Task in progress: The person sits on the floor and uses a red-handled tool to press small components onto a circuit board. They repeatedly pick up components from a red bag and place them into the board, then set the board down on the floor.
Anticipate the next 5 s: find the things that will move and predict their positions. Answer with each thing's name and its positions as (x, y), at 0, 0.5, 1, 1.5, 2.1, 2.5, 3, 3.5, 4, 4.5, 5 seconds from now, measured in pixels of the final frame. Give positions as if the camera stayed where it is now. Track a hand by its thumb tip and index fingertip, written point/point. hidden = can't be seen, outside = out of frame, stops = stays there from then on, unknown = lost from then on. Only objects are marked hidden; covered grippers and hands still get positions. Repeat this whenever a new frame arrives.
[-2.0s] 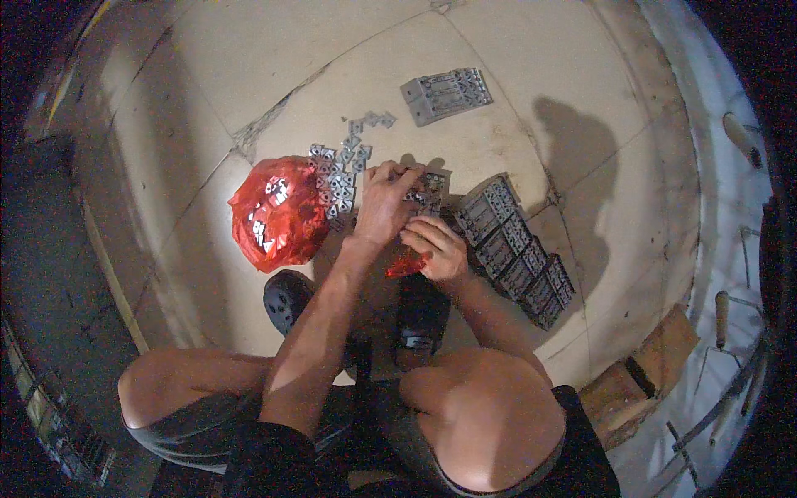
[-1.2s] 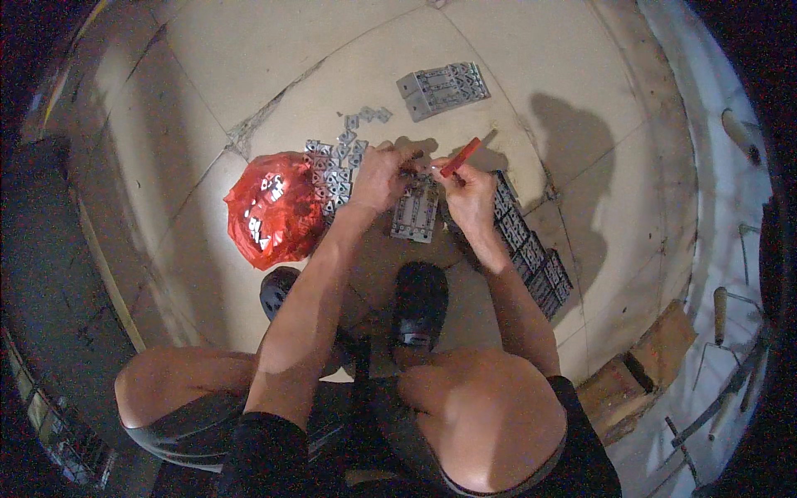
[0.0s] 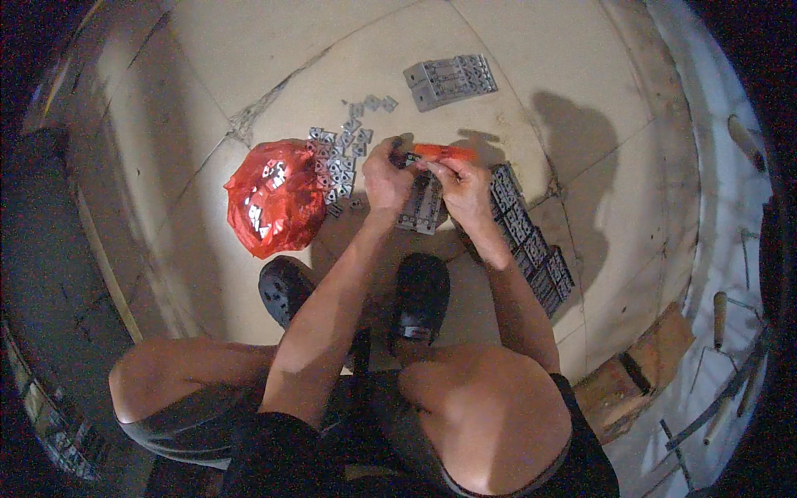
red T-handle wrench: (443, 152) (453, 154) (451, 148) (450, 137) (467, 145) (459, 150) (440, 151) (448, 138) (465, 126) (473, 146) (469, 149)
left hand: (418, 163)/(401, 140) (409, 182)/(393, 163) (420, 191)/(396, 167) (424, 192)/(391, 168) (423, 196)/(399, 178) (423, 194)/(399, 177) (422, 192)/(399, 175) (421, 195)/(396, 176) (426, 189)/(398, 172) (409, 170)/(396, 168) (446, 216)/(397, 181)
right hand: (426, 163)/(428, 158) (428, 164)/(433, 159) (479, 145)/(477, 128) (436, 140)/(441, 114) (445, 142)/(438, 135) (434, 164)/(428, 151) (420, 161)/(420, 161) (425, 136)/(432, 130) (446, 132)/(433, 123) (455, 149)/(461, 128) (453, 151)/(458, 128)

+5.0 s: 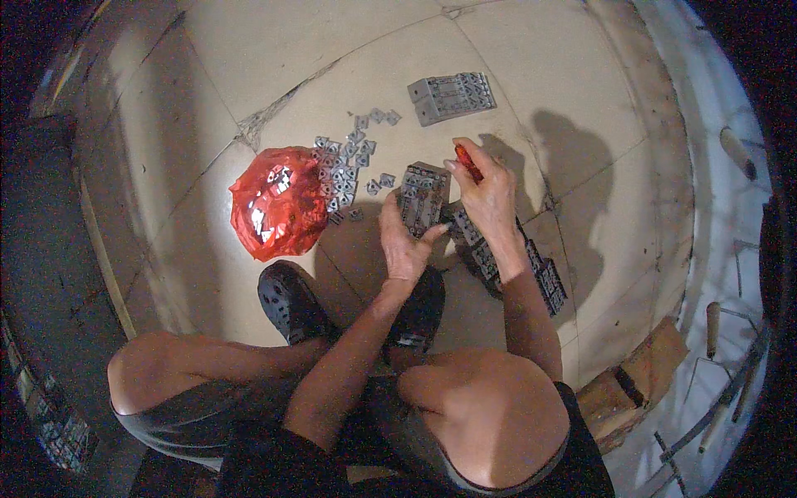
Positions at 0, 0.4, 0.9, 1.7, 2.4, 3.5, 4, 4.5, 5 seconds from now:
red T-handle wrench: (467, 162) hidden hidden (430, 167) (433, 176) (441, 174) (434, 192) (409, 251) (467, 177)
left hand: (443, 227)/(397, 192) (443, 234)/(400, 191) (438, 227)/(399, 189) (432, 232)/(396, 191) (433, 232)/(397, 189) (429, 230)/(395, 190) (426, 226)/(398, 189) (394, 189)/(390, 167) (414, 173)/(410, 162)
right hand: (451, 164)/(457, 142) (432, 178)/(417, 161) (422, 171)/(422, 142) (413, 179)/(416, 162) (413, 178)/(418, 173) (420, 178)/(413, 173) (417, 191)/(414, 179) (409, 231)/(404, 212) (433, 182)/(433, 175)

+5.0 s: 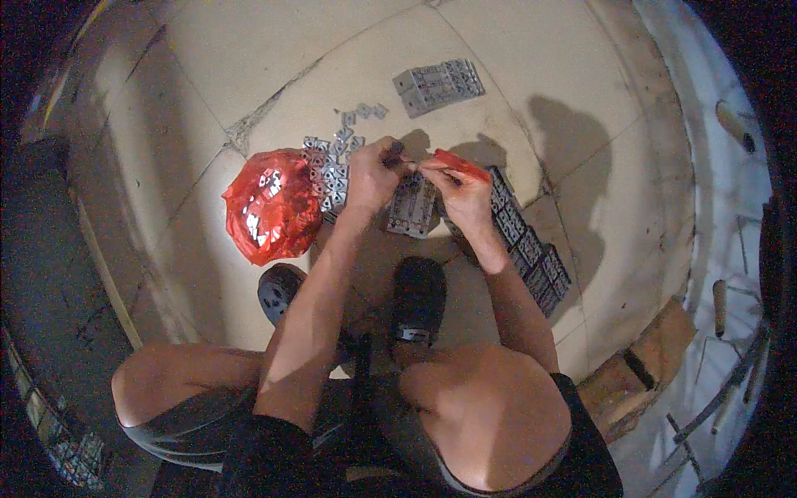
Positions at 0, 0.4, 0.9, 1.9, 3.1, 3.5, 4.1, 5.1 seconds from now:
red T-handle wrench: (460, 166) (456, 175) (441, 178) (445, 180) (442, 179) (416, 173) (422, 173) (428, 162)
left hand: (406, 166)/(401, 155) (411, 180)/(404, 170) (405, 183)/(393, 162) (407, 193)/(386, 171) (419, 201)/(391, 181) (416, 200)/(392, 185) (430, 209)/(390, 172) (434, 206)/(386, 174)
right hand: (424, 174)/(424, 167) (426, 185)/(426, 179) (421, 188)/(420, 181) (421, 186)/(423, 179) (428, 169)/(428, 138) (412, 183)/(439, 168) (415, 185)/(434, 172) (407, 170)/(409, 159)

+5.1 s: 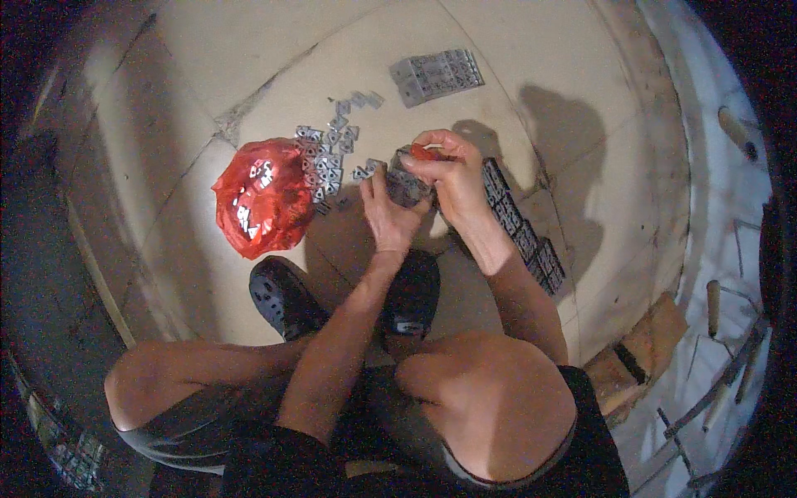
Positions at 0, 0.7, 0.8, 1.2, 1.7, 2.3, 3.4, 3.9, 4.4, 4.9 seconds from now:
red T-handle wrench: (426, 154) (485, 149) (477, 154) (447, 156) (427, 160) (400, 159) (426, 164) (423, 172) (418, 178) (399, 205)
left hand: (430, 197)/(381, 165) (405, 167)/(384, 161) (395, 166)/(381, 162) (400, 195)/(388, 186) (429, 213)/(388, 177) (431, 221)/(390, 175) (422, 210)/(383, 171) (400, 188)/(379, 164) (394, 184)/(389, 169) (391, 184)/(393, 172)
right hand: (404, 162)/(407, 150) (461, 143)/(455, 144) (454, 149)/(449, 149) (427, 156)/(425, 153) (410, 164)/(412, 155) (392, 172)/(389, 141) (402, 171)/(407, 157) (401, 172)/(399, 166) (399, 177)/(399, 169) (394, 196)/(388, 185)

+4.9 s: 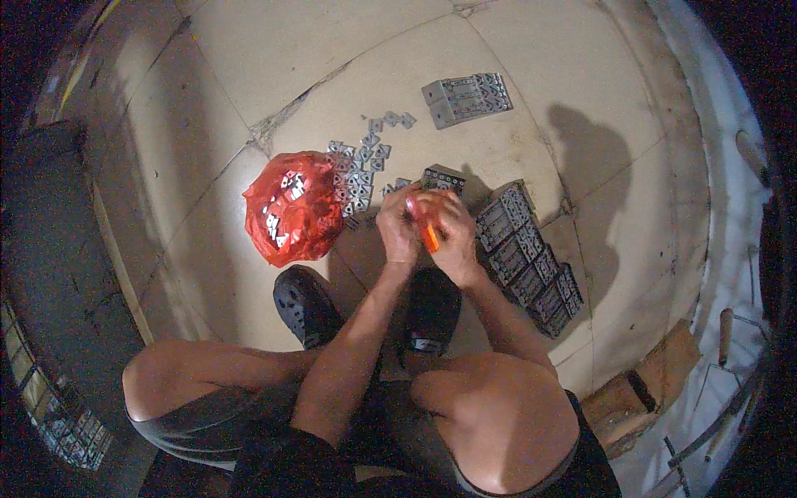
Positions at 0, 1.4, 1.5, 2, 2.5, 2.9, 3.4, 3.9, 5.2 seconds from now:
red T-handle wrench: (426, 225) (511, 269) (502, 269) (404, 275) (438, 235) (454, 214) (452, 208) (456, 198) (537, 211)
left hand: (419, 203)/(421, 191) (435, 194)/(418, 173) (438, 187)/(417, 172) (321, 185)/(309, 183) (298, 236)/(281, 229) (285, 195)/(280, 185) (294, 190)/(282, 186) (292, 200)/(276, 196) (424, 174)/(406, 162)
right hand: (421, 216)/(417, 205) (462, 242)/(453, 236) (455, 245)/(447, 239) (381, 249)/(378, 239) (399, 220)/(398, 211) (410, 205)/(405, 202) (409, 202)/(403, 199) (409, 200)/(403, 198) (481, 200)/(469, 204)

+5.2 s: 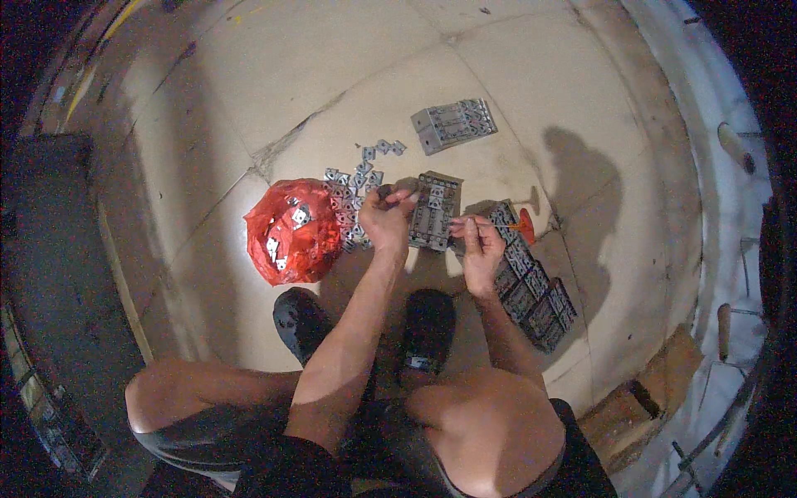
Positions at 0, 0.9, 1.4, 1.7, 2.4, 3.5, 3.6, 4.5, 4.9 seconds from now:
red T-handle wrench: (524, 227) (516, 217) (517, 216) (521, 213) (523, 210) (517, 182) (513, 178) (446, 174) (449, 178)
left hand: (415, 198)/(398, 187) (420, 193)/(405, 193) (419, 195)/(407, 194) (433, 205)/(417, 193) (434, 196)/(418, 181) (428, 198)/(403, 187) (428, 199)/(403, 187) (431, 211)/(409, 200) (429, 210)/(406, 201)
right hand: (470, 219)/(459, 224) (461, 214)/(453, 222) (460, 215)/(453, 223) (464, 214)/(457, 213) (468, 212)/(460, 212) (459, 188)/(454, 189) (457, 185)/(451, 186) (428, 190)/(429, 185) (427, 190)/(429, 186)

